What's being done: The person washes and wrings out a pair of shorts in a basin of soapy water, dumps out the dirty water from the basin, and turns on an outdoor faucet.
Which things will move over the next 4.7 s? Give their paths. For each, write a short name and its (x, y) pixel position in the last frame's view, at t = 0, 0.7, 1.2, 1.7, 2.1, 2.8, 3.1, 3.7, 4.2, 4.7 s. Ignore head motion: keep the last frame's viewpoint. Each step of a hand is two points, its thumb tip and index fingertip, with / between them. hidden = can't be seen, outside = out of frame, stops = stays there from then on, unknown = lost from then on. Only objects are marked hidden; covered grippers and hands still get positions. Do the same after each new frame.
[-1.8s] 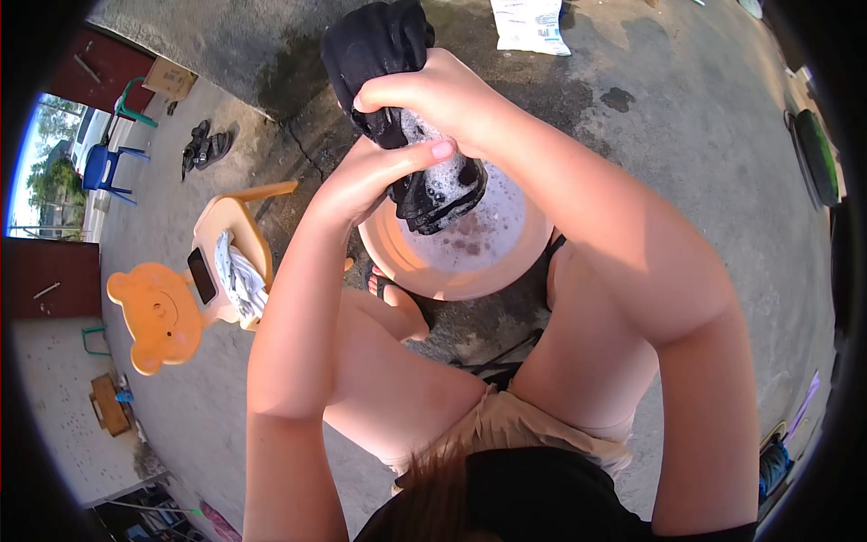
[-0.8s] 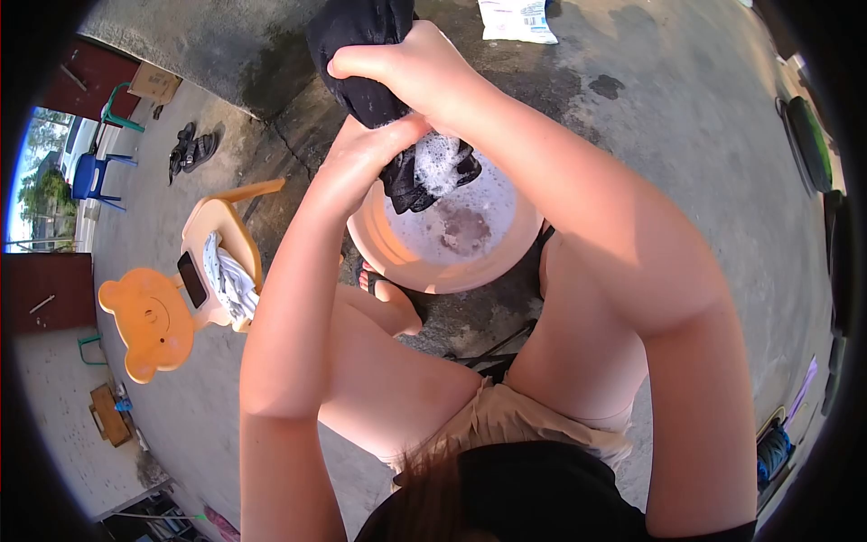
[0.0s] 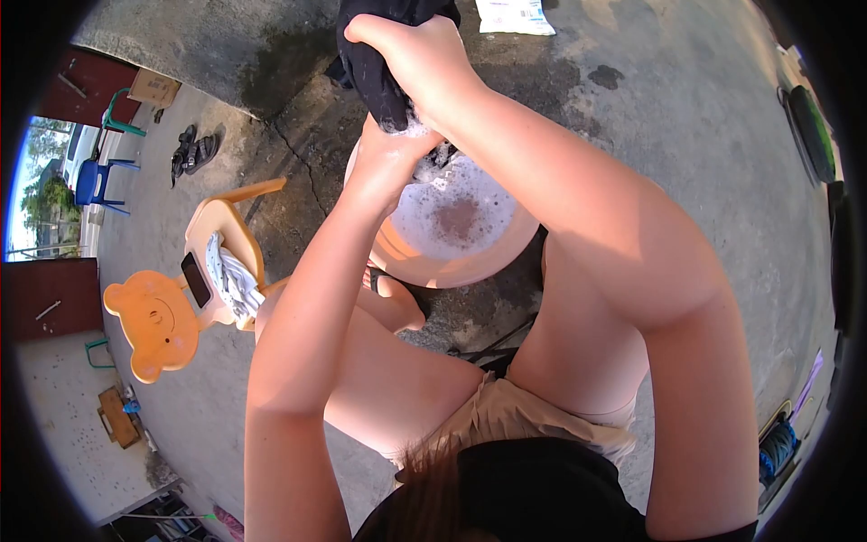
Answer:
black shorts: (386, 79) (398, 76) (405, 39) (409, 48) (410, 76) (423, 82) (440, 48) (442, 81) (453, 78) (506, 74)
peach plastic basin: (447, 203) (447, 203) (447, 203) (447, 203) (447, 203) (447, 203) (447, 203) (447, 203) (449, 191) (435, 169)
left hand: (446, 123)/(428, 88) (440, 140)/(444, 119) (366, 106)/(445, 116) (368, 98)/(399, 76) (335, 95)/(358, 89) outside/(401, 48) (446, 21)/(435, 69) (440, 236)/(458, 242) (448, 269)/(464, 277) (409, 236)/(403, 238)
right hand: (354, 32)/(370, 56) (368, 29)/(393, 60) (356, 42)/(374, 34) (357, 71)/(374, 63) (393, 51)/(399, 44) (386, 32)/(377, 51) (397, 43)/(392, 60) (437, 28)/(440, 29) (449, 18)/(450, 33) (485, 27)/(493, 36)

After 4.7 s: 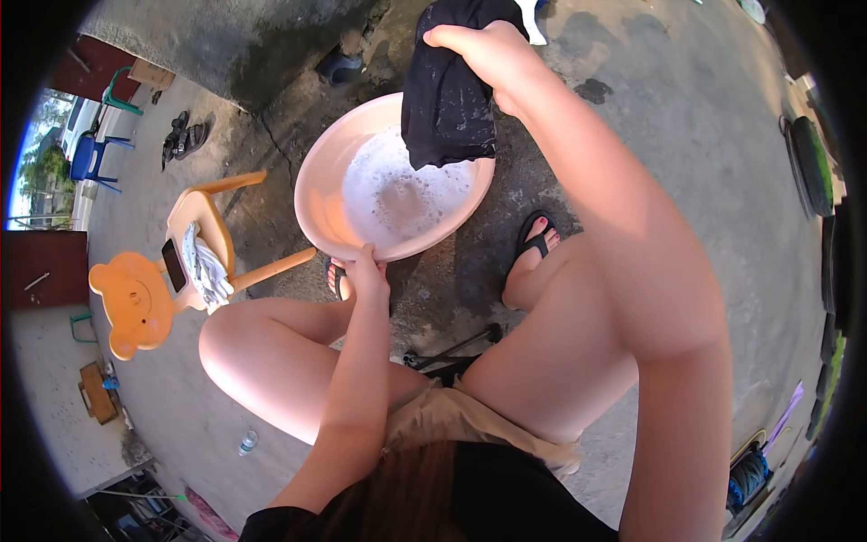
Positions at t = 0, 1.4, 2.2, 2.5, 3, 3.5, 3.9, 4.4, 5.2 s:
black shorts: (451, 88) (520, 54) (518, 45) (525, 47) (535, 46) (514, 33) (519, 26) (462, 35) (343, 46)
peach plastic basin: (393, 178) (381, 100) (416, 83) (416, 82) (376, 110) (359, 134) (385, 148) (393, 157) (393, 157)
left hand: (367, 240)/(362, 241) (323, 77)/(318, 71) (422, 68)/(413, 59) (439, 69)/(434, 59) (319, 97)/(306, 98) (300, 154)/(298, 163) (382, 208)/(387, 211) (364, 127)/(367, 142) unknown
right hand: (427, 41)/(445, 48) (503, 14)/(520, 37) outside outside outside outside outside outside (330, 15)/(352, 24)

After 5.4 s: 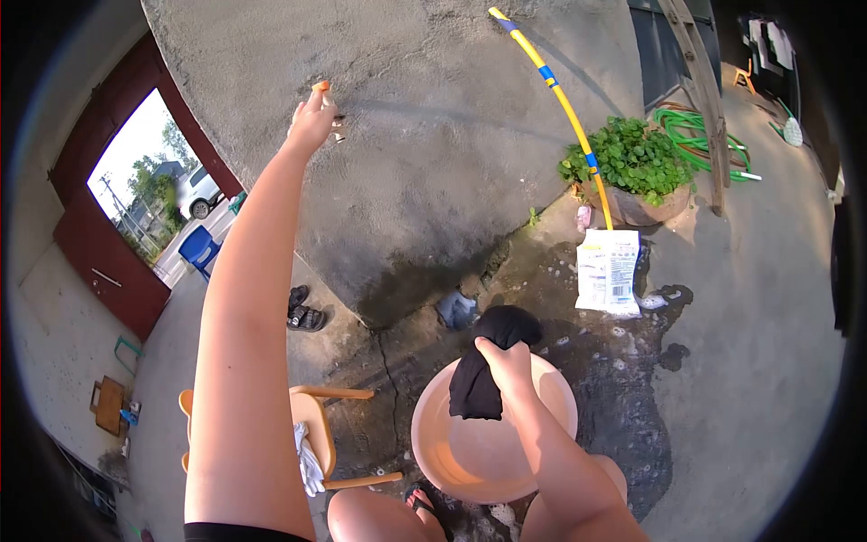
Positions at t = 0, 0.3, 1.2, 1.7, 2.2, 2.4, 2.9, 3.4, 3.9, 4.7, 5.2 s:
black shorts: (485, 363) (487, 362) (504, 350) (506, 355) (481, 424) (449, 452) (353, 416) (340, 388) (328, 383) (351, 429) (351, 441)
left hand: (334, 105)/(320, 88) (343, 100)/(328, 84) (389, 241)/(397, 239) (401, 275)/(405, 269) (447, 359)/(468, 382) (430, 410)/(454, 410) (363, 425)/(345, 411) (349, 398)/(342, 392) (334, 388)/(328, 385) (359, 442)/(342, 412) (365, 467)/(333, 423)
right hand: (480, 338)/(490, 342) (485, 333)/(493, 340) (501, 329)/(506, 324) (499, 330)/(506, 327) (461, 410)/(477, 403) (433, 472)/(437, 444) (426, 330)/(422, 333) (427, 279)/(422, 275) (448, 284)/(441, 282) (498, 479)/(506, 485) (510, 480)/(506, 484)

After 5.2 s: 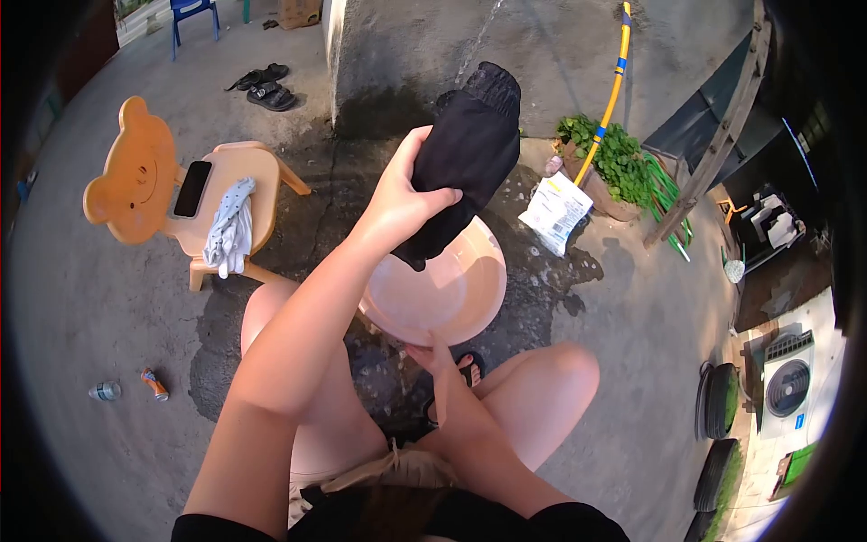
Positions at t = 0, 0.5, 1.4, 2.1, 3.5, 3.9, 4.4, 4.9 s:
black shorts: (463, 160) (426, 126) (425, 117) (435, 130) (469, 147) (476, 168) (496, 170) (477, 189)
peach plastic basin: (432, 278) (419, 222) (499, 207) (545, 219) (414, 254) stops
left hand: (457, 195)/(447, 135) (422, 165)/(407, 108) (422, 156)/(406, 100) (430, 168)/(416, 111) (462, 185)/(452, 131) (463, 130)/(437, 112) (488, 98)/(488, 102) (439, 84)/(453, 85)
right hand: (428, 329)/(416, 335) (440, 261)/(441, 260) (545, 193)/(562, 183) (601, 221)/(607, 224) (534, 132)/(510, 142) (518, 129)/(514, 123) (540, 191)/(535, 144) (530, 191)/(525, 193)

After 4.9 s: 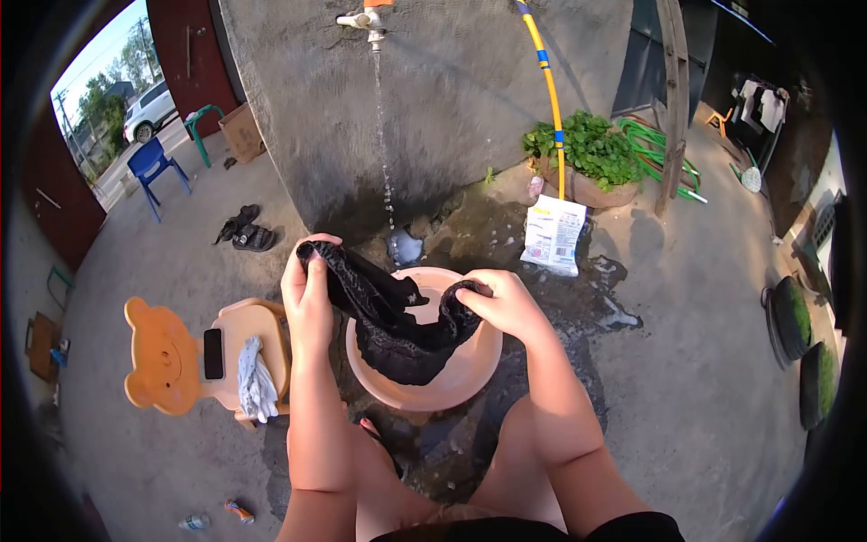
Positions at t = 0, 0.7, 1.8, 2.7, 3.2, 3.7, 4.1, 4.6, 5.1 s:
black shorts: (400, 325) (425, 363) (360, 231) (364, 137) (375, 251) (415, 373) (409, 368) (420, 372) (415, 363)
left hand: (318, 254)/(332, 244) (335, 322)/(314, 335) (214, 189)/(203, 227) (288, 121)/(274, 146) (241, 175)/(229, 215) (251, 292)/(227, 295) (257, 290)/(240, 281) (268, 291)/(225, 293) (252, 287)/(235, 290)
right hand: (461, 292)/(460, 293) (547, 310)/(555, 322) (445, 42)/(440, 25) (402, 22)/outside (532, 93)/(522, 91) (587, 220)/(567, 209) (604, 218)/(584, 209) (598, 218)/(578, 212) (583, 215)/(566, 208)

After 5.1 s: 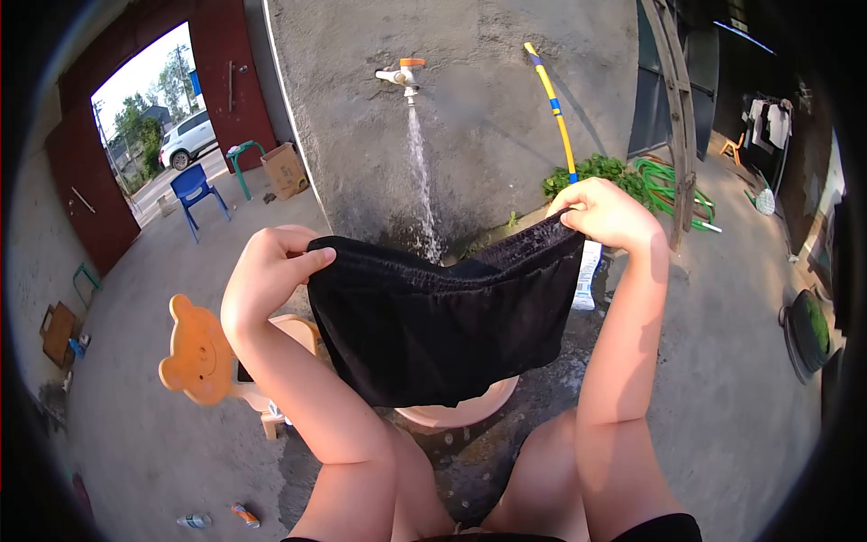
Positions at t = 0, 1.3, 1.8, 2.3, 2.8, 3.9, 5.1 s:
black shorts: (440, 325) (446, 313) (433, 290) (445, 286) (444, 293) (444, 243) (427, 243)
left hand: (327, 257)/(311, 261) (371, 208)/(361, 211) (308, 168)/(310, 194) (323, 168)/(324, 181) (323, 168)/(326, 184) (370, 181)/(372, 186) (389, 225)/(391, 230)
right hand: (566, 222)/(554, 218) (467, 189)/(487, 183) (522, 158)/(547, 164) (521, 159)/(543, 161) (518, 160)/(544, 164) (474, 118)/(479, 95) (449, 155)/(442, 154)

